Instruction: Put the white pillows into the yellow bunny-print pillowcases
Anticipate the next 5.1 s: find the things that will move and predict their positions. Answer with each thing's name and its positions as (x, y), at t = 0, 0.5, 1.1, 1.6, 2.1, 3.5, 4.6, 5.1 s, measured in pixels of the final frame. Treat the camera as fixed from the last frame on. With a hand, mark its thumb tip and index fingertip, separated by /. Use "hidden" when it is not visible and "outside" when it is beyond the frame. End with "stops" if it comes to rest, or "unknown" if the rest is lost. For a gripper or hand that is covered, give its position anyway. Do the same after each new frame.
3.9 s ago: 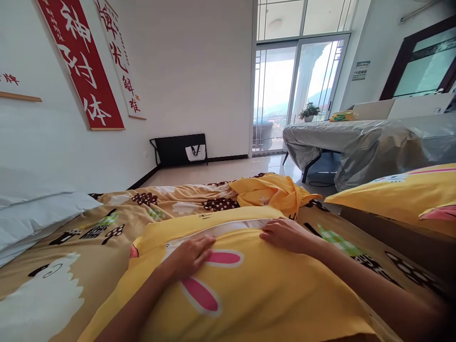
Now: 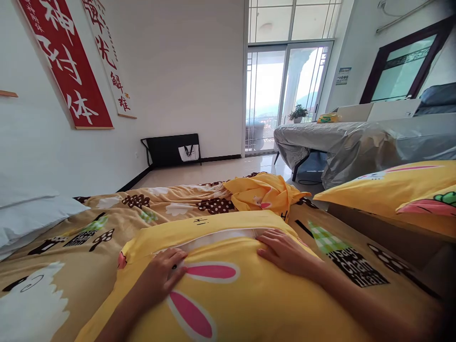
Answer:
white pillow in yellow bunny-print pillowcase: (228, 276) (232, 275) (204, 261) (198, 259) (196, 271) (195, 234) (183, 220) (190, 286)
left hand: (182, 266)/(187, 261) (161, 226)/(147, 247) (159, 274)/(159, 279) unknown
right hand: (261, 249)/(259, 247) (260, 219)/(275, 231) (254, 254)/(261, 262) (286, 266)/(275, 244) (320, 249)/(315, 231) (294, 164)/(291, 157) (337, 122)/(327, 126) (322, 154)/(316, 167)

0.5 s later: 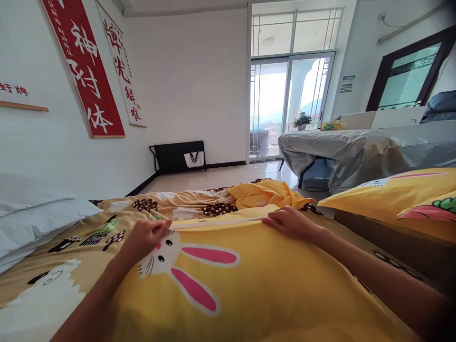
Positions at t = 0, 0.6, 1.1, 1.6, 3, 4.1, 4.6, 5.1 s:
white pillow in yellow bunny-print pillowcase: (235, 271) (209, 261) (204, 256) (203, 266) (201, 235) (190, 221) (198, 274) (201, 277)
left hand: (172, 225)/(159, 243) (168, 271)/(167, 276) unknown
right hand: (261, 221)/(276, 233) (256, 255)/(264, 264) (285, 264)/(274, 243) (317, 250)/(313, 232) (292, 171)/(290, 164) (326, 134)/(319, 137) (315, 161)/(311, 173) (299, 202)/(300, 201)

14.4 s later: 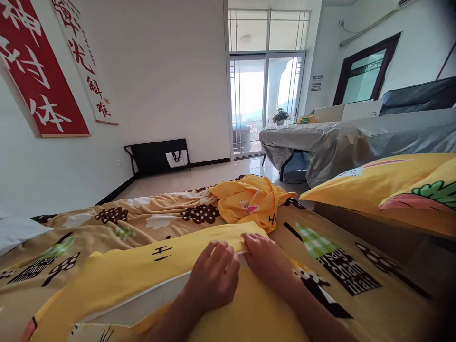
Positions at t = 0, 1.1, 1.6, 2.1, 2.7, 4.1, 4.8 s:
white pillow in yellow bunny-print pillowcase: (175, 299) (176, 293) (178, 293) (178, 291) (177, 291) (180, 290) (190, 296)
left hand: (234, 266)/(238, 261) (253, 284)/(253, 278) (252, 283)/(253, 265) (251, 272)/(252, 256) (252, 273)/(254, 252) (250, 274)/(254, 258) (116, 280)/(126, 275)
right hand: (252, 250)/(242, 244) (252, 245)/(242, 236) (258, 241)/(248, 238) (254, 241)/(243, 231) (256, 240)/(247, 230) (259, 239)/(251, 221) (252, 234)/(244, 229)

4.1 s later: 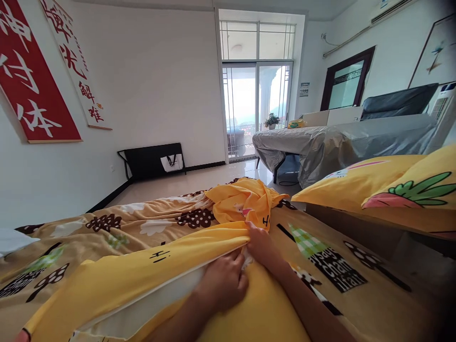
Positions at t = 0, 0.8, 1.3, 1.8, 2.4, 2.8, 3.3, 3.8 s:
white pillow in yellow bunny-print pillowcase: (175, 296) (186, 301) (179, 291) (183, 298) (175, 291) (167, 304) (167, 300) (169, 295)
left hand: (244, 276)/(248, 260) (108, 289)/(119, 283) unknown
right hand: (253, 241)/(245, 223) (246, 237)/(238, 232) (241, 238)/(231, 231) (243, 238)/(230, 228) (249, 234)/(237, 227) (250, 233)/(240, 229) (248, 233)/(241, 227) (250, 233)/(243, 226)

